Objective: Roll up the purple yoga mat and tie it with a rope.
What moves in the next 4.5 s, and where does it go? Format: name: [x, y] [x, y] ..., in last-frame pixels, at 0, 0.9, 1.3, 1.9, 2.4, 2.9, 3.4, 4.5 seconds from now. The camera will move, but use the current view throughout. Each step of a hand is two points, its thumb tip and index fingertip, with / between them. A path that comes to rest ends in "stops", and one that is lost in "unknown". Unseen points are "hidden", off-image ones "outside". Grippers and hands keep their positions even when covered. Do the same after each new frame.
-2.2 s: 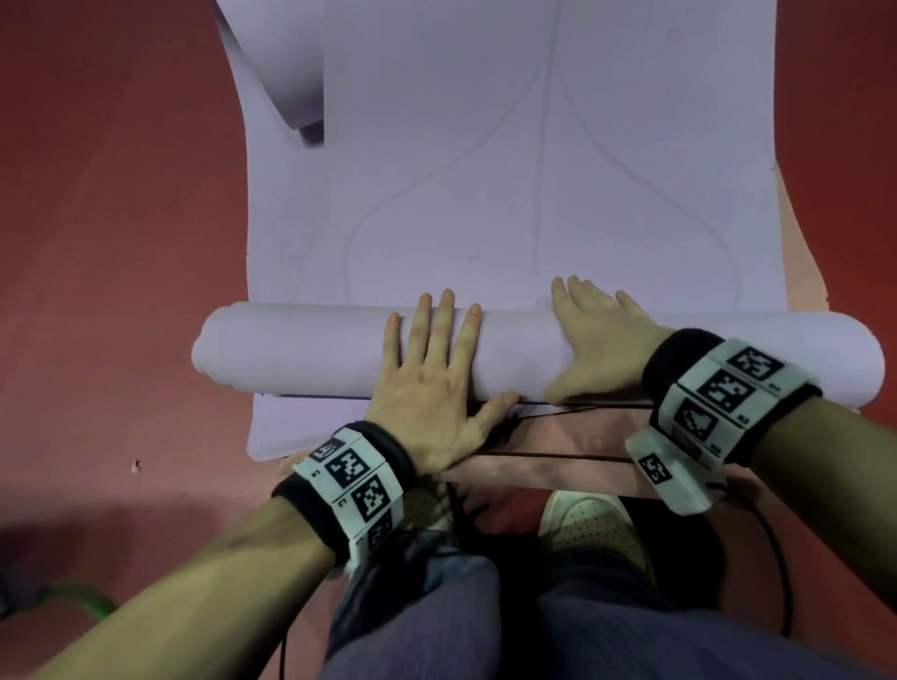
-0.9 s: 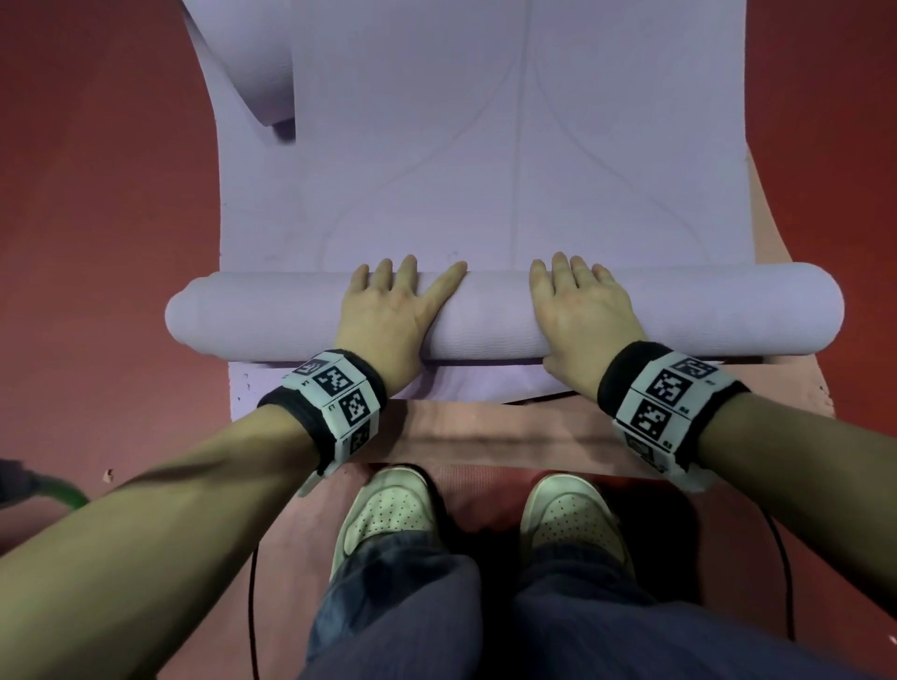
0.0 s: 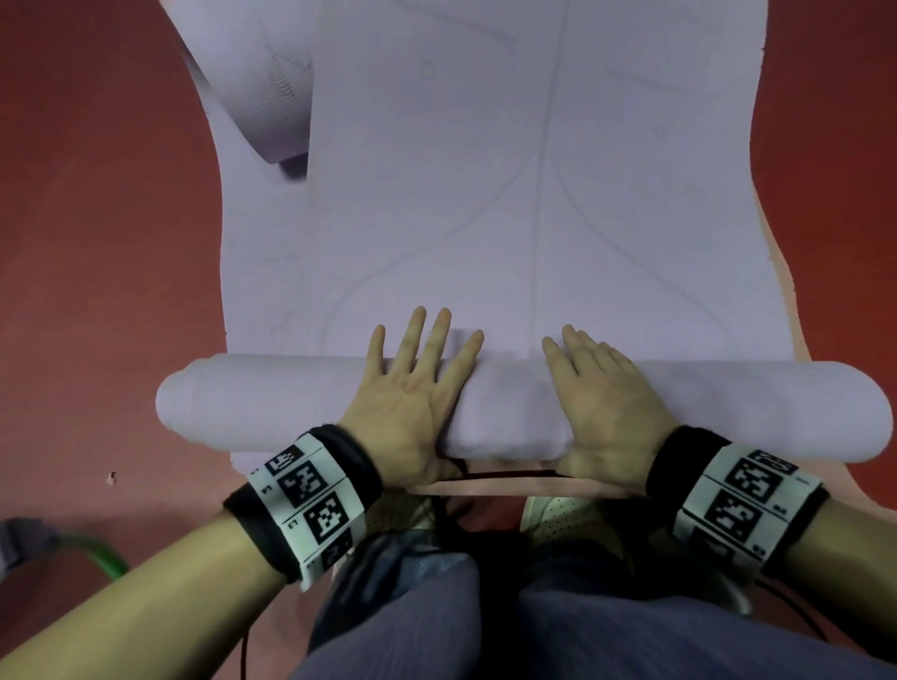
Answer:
purple yoga mat with notched edge: [521, 393] [526, 360] [524, 350] [518, 333] [519, 314] [520, 292] [517, 324] [504, 382]
left hand: [463, 459]/[473, 323] [496, 340]/[476, 301] [493, 333]/[471, 275] [478, 402]/[459, 290] [477, 381]/[461, 255] [460, 374]/[448, 254] [450, 398]/[454, 281] [479, 437]/[461, 325]
right hand: [540, 456]/[544, 332] [529, 417]/[551, 295] [530, 422]/[548, 292] [549, 390]/[548, 261] [559, 389]/[558, 265] [558, 348]/[553, 232] [555, 375]/[548, 303] [542, 441]/[519, 350]

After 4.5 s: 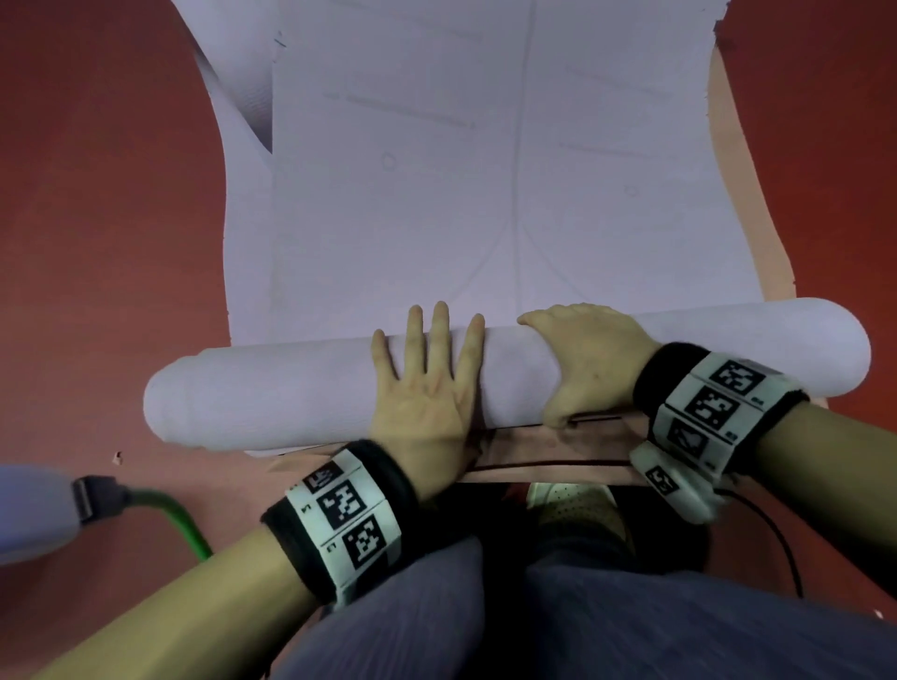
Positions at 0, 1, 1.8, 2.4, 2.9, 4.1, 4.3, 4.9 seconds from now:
purple yoga mat with notched edge: [512, 367] [509, 323] [504, 308] [503, 294] [488, 278] [487, 385] [489, 385] [492, 367]
left hand: [485, 421]/[471, 310] [486, 295]/[464, 249] [494, 334]/[451, 269] [494, 303]/[449, 234] [453, 352]/[437, 212] [431, 451]/[434, 312] [432, 439]/[443, 312] [453, 427]/[454, 310]
right hand: [548, 426]/[526, 336] [533, 389]/[524, 265] [529, 360]/[518, 244] [540, 369]/[529, 244] [549, 329]/[526, 222] [535, 449]/[522, 331] [528, 456]/[517, 326] [521, 429]/[514, 290]

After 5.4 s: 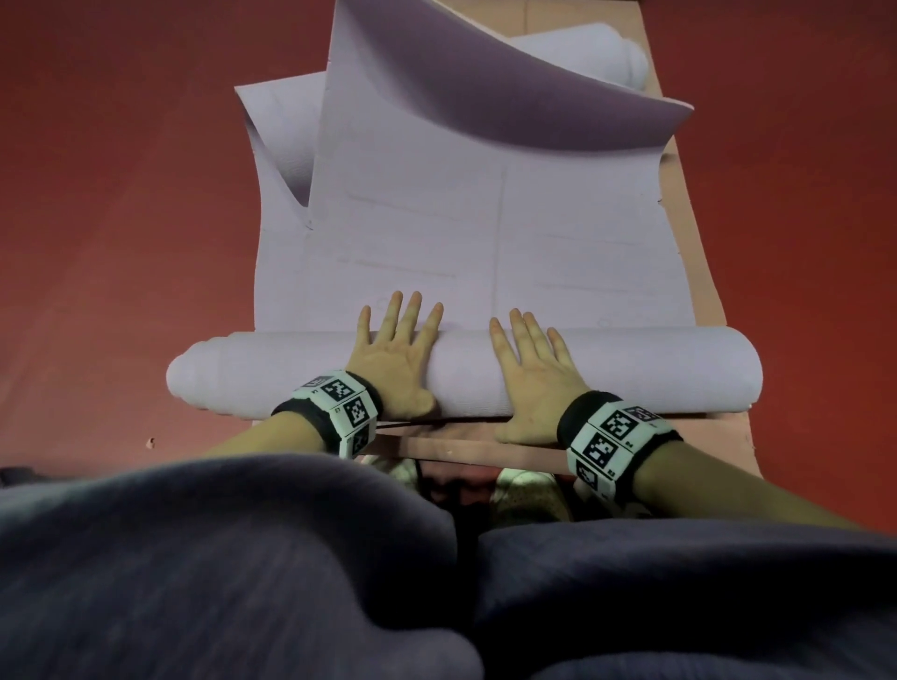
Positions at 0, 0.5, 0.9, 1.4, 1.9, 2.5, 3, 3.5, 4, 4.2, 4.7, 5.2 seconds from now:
purple yoga mat with notched edge: [468, 365] [471, 345] [470, 333] [469, 313] [467, 347] [469, 398] [473, 390] [476, 376] [475, 360] [477, 352] [478, 339] [477, 320]
left hand: [433, 401]/[438, 304] [429, 413]/[434, 308] [433, 381]/[438, 286] [412, 361]/[432, 262] [407, 410]/[430, 309] [408, 438]/[431, 337] [418, 448]/[437, 342] [441, 390]/[442, 319] [434, 395]/[445, 301] [440, 404]/[441, 306] [453, 372]/[448, 284] [440, 379]/[443, 266]
right hand: [491, 431]/[496, 317] [497, 395]/[492, 288] [513, 393]/[506, 292] [525, 362]/[504, 266] [530, 384]/[504, 308] [512, 453]/[504, 352] [509, 447]/[500, 336] [496, 426]/[504, 323] [503, 418]/[502, 306] [504, 401]/[501, 297] [512, 405]/[512, 294] [523, 383]/[515, 270]

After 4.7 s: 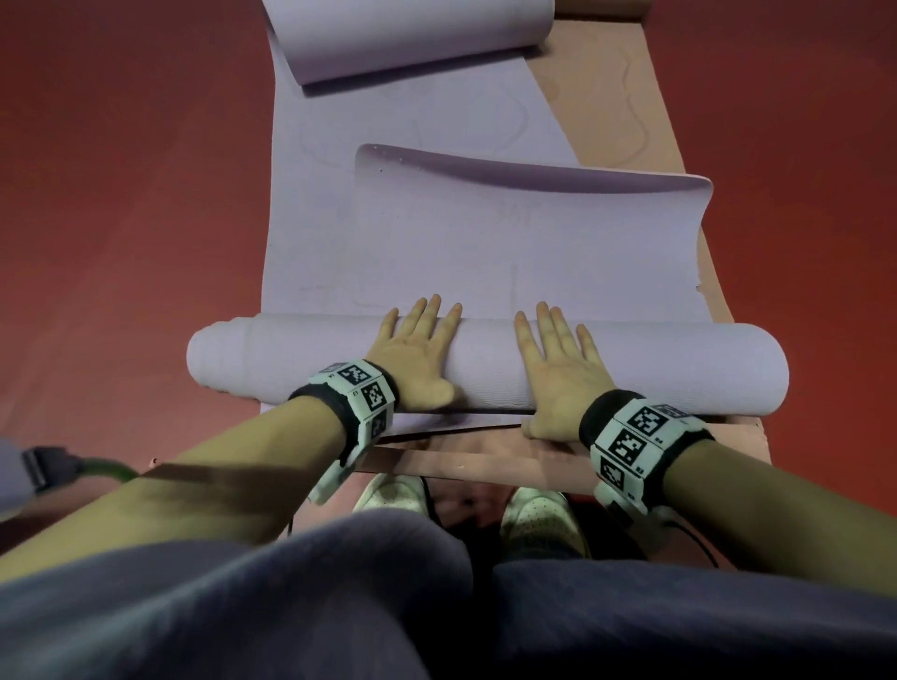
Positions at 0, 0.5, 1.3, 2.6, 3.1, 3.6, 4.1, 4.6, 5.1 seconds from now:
purple yoga mat with notched edge: [488, 359] [487, 339] [488, 396] [490, 394] [488, 373] [487, 359] [488, 345] [491, 340] [492, 429]
left hand: [463, 392]/[458, 303] [449, 399]/[452, 284] [425, 460]/[446, 347] [442, 456]/[460, 330] [459, 443]/[460, 306] [456, 444]/[454, 308] [452, 415]/[461, 283] [416, 386]/[457, 295] [404, 478]/[451, 379]
right hand: [524, 427]/[523, 313] [534, 403]/[525, 288] [540, 449]/[526, 353] [519, 450]/[520, 329] [529, 450]/[528, 322] [531, 414]/[527, 298] [538, 420]/[537, 297] [545, 387]/[533, 297] [515, 489]/[545, 394]

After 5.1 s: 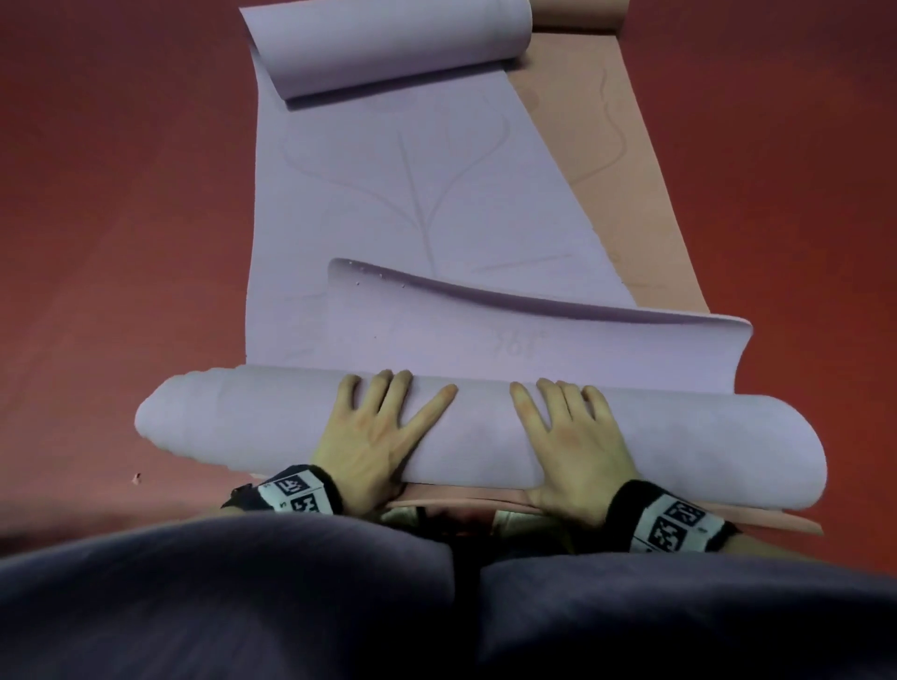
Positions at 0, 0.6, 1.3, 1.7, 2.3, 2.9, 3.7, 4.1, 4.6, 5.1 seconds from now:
purple yoga mat with notched edge: [479, 432] [479, 417] [482, 393] [484, 375] [489, 365] [488, 339] [507, 314] [496, 83] hidden hidden
left hand: [393, 484]/[438, 383] [412, 472]/[443, 360] [437, 456]/[452, 319] [441, 445]/[451, 310] [431, 432]/[452, 311] [447, 403]/[460, 275] [481, 362]/[506, 264] [433, 251]/[363, 81] [386, 116]/outside unknown
right hand: [504, 491]/[531, 395] [524, 472]/[510, 345] [517, 463]/[518, 341] [521, 436]/[515, 318] [530, 421]/[521, 303] [543, 407]/[529, 285] [550, 368]/[562, 268] [631, 17]/outside unknown

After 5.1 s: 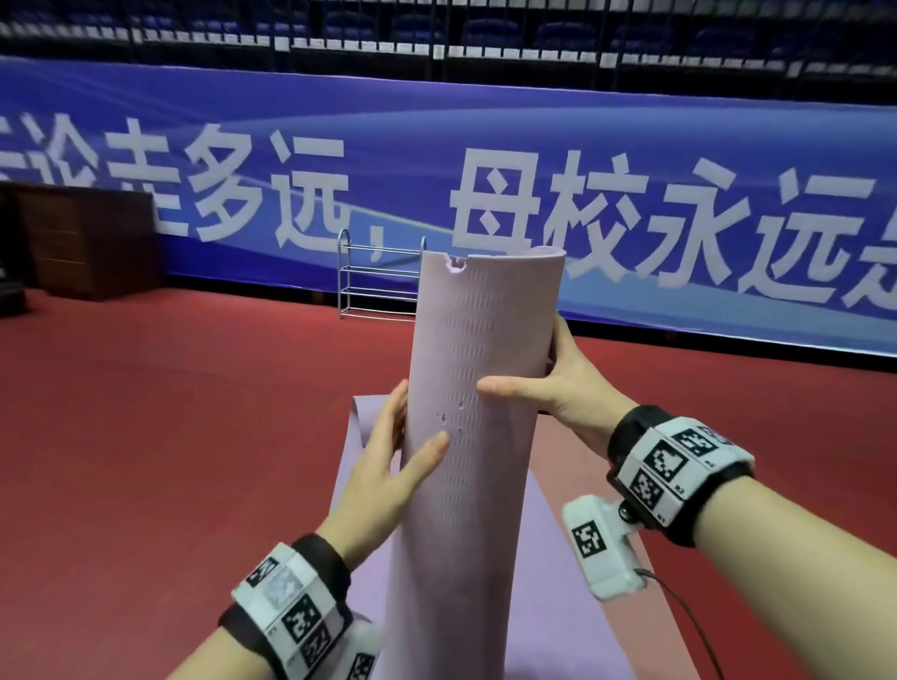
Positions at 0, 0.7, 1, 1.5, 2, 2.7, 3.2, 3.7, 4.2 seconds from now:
purple yoga mat with notched edge: [469, 463] [454, 517] [473, 526] [464, 537] [445, 546] [340, 529] [85, 573] [49, 535] [24, 582]
left hand: [445, 436]/[411, 377] [455, 423]/[378, 314] [477, 415]/[430, 323] [478, 439]/[447, 385] [469, 457]/[437, 386] [329, 439]/[263, 350] [72, 504]/outside [33, 530]/outside outside
right hand: [479, 391]/[519, 304] [468, 356]/[503, 328] [529, 326]/[520, 371] [491, 375]/[480, 361] [468, 374]/[456, 368] [334, 415]/[323, 337] [97, 488]/[107, 420] [59, 447]/[42, 388] outside/[27, 354]

